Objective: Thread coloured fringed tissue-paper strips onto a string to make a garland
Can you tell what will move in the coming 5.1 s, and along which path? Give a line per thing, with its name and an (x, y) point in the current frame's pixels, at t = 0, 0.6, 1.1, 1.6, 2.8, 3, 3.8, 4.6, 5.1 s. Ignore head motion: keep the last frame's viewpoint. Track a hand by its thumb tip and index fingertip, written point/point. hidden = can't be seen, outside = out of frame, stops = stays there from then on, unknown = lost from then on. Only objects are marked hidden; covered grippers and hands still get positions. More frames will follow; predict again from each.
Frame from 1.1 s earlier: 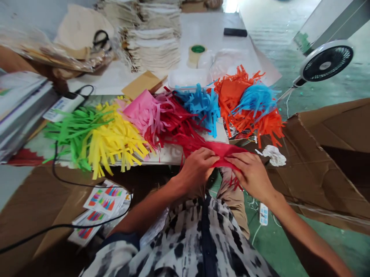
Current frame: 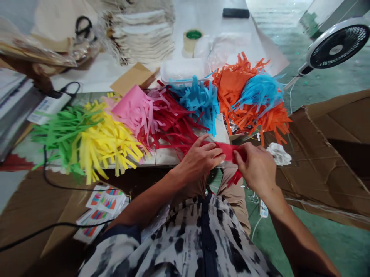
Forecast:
red fringed tissue-paper strip: (226, 152) (217, 151) (227, 152) (225, 151) (217, 156) (216, 156) (222, 158) stops
left hand: (218, 159)/(226, 158) (194, 157)/(203, 160) (222, 163)/(227, 159) (222, 164)/(223, 155) (205, 157)/(202, 158) (201, 151)/(196, 154) (206, 161)/(215, 158) (205, 160)/(209, 159) (216, 158)/(216, 155)
right hand: (238, 152)/(241, 152) (237, 170)/(230, 162) (238, 167)/(233, 162) (228, 161)/(224, 157) (230, 163)/(232, 163) (229, 158)/(234, 162) (244, 173)/(236, 166) (228, 164)/(223, 157) (226, 162)/(225, 157)

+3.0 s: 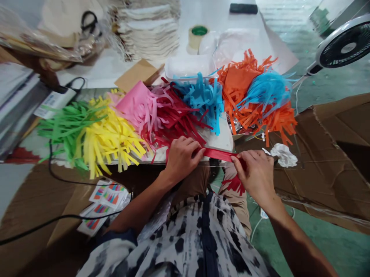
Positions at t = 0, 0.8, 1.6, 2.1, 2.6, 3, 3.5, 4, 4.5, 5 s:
red fringed tissue-paper strip: (219, 155) (225, 157) (222, 157) (224, 156) (224, 155) (221, 153) (224, 154) (219, 153) (224, 153) (220, 152)
left hand: (203, 150)/(198, 153) (208, 160)/(218, 158) (208, 158)/(212, 158) (219, 157)/(219, 154) (219, 157)/(219, 154) (210, 150)/(205, 151) (214, 151)/(216, 148) (200, 150)/(204, 152) (217, 151)/(213, 152) (209, 148)/(210, 145)
right hand: (232, 158)/(237, 161) (247, 174)/(239, 166) (231, 164)/(226, 157) (229, 161)/(228, 156) (227, 160)/(227, 156) (235, 156)/(237, 158) (233, 157)/(230, 152) (240, 163)/(235, 159) (230, 154)/(230, 155) (232, 154)/(231, 151)

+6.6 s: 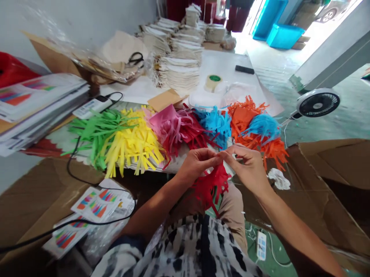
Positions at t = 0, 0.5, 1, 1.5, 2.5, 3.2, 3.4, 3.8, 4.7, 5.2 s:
red fringed tissue-paper strip: (212, 181) (200, 157) (192, 168) (199, 164) (198, 144) (198, 150) (200, 152) (205, 163) (220, 164) (221, 165)
left hand: (224, 159)/(219, 161) (208, 151)/(206, 151) (206, 157)/(205, 159) (215, 145)/(211, 149) (207, 136)/(207, 137) (205, 132)/(204, 136) (209, 135)/(207, 139) (218, 147)/(215, 150) (231, 158)/(228, 159) (232, 160)/(229, 162)
right hand: (221, 152)/(225, 163) (213, 146)/(214, 149) (211, 151)/(211, 154) (217, 136)/(214, 149) (209, 105)/(209, 103) (213, 95)/(212, 97) (216, 118)/(216, 119) (221, 142)/(219, 143) (234, 152)/(231, 153) (235, 156)/(233, 156)

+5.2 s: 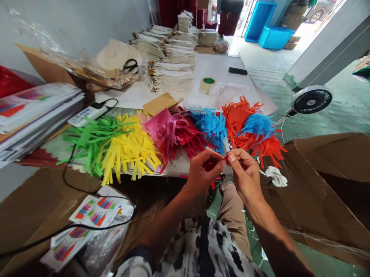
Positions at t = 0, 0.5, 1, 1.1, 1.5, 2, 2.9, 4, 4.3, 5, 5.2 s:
red fringed tissue-paper strip: (213, 167) (215, 171) (219, 175) (219, 175) (223, 173) (255, 120) (252, 117) stops
red fringed tissue-paper strip: hidden hidden hidden hidden hidden (187, 132) (183, 137) (221, 87) (256, 122) (260, 202) (245, 201)
left hand: (226, 161)/(223, 163) (229, 162)/(226, 163) (232, 166)/(227, 163) (232, 166)/(226, 163) (233, 167)/(232, 175) (200, 149)/(201, 149) (180, 136)/(181, 135) (177, 135)/(182, 129) (169, 139)/(177, 128) (264, 195)/(245, 191) (251, 185)/(235, 179)
right hand: (229, 156)/(227, 157) (229, 160)/(228, 161) (231, 165)/(231, 164) (231, 165)/(231, 165) (242, 160)/(241, 160) (278, 110)/(274, 104) (183, 134)/(181, 136) (238, 70)/(242, 61) (284, 111)/(290, 103) (276, 199)/(244, 159) (253, 190)/(250, 189)

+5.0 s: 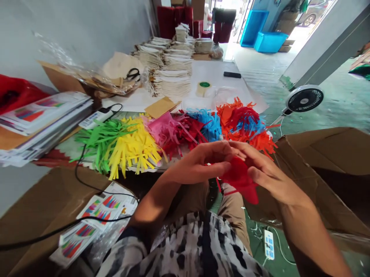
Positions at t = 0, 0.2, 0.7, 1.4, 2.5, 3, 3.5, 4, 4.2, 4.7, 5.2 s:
red fringed tissue-paper strip: (238, 175) (230, 180) (216, 159) (222, 159) (218, 162) (215, 162) (216, 161) (219, 161) (221, 160) (220, 159) (217, 156)
left hand: (237, 166)/(226, 167) (230, 162)/(220, 161) (210, 146)/(207, 140) (207, 153)/(215, 147) (211, 169)/(214, 169) (206, 159)/(203, 160) (208, 156)/(202, 158) (209, 157)/(210, 158) (208, 156)/(210, 157) (207, 155)/(210, 156) (212, 160)/(211, 156)
right hand: (248, 170)/(227, 145) (237, 171)/(237, 173) (226, 149)/(237, 155) (236, 162)/(233, 149) (227, 171)/(223, 169) (225, 163)/(228, 166) (224, 160)/(228, 165) (233, 165)/(230, 158) (255, 160)/(253, 155) (240, 176)/(234, 169) (211, 175)/(212, 158)

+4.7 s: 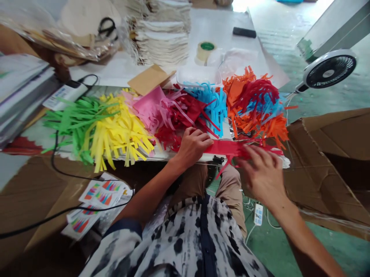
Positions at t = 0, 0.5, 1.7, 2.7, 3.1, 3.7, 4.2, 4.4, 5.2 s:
left hand: (208, 144)/(212, 145) (214, 151)/(212, 145) (211, 150)/(213, 150) (205, 144)/(200, 148) (207, 145)/(209, 140) (207, 152)/(212, 151) (216, 150)/(214, 150) (210, 145)/(207, 146) (210, 149)/(211, 149)
right hand: (246, 168)/(239, 160) (212, 167)/(214, 148) (227, 159)/(219, 147) (227, 146)/(231, 150) (226, 147)/(227, 141) (237, 155)/(234, 153) (227, 149)/(226, 148) (229, 147)/(229, 147) (229, 151)/(223, 149)

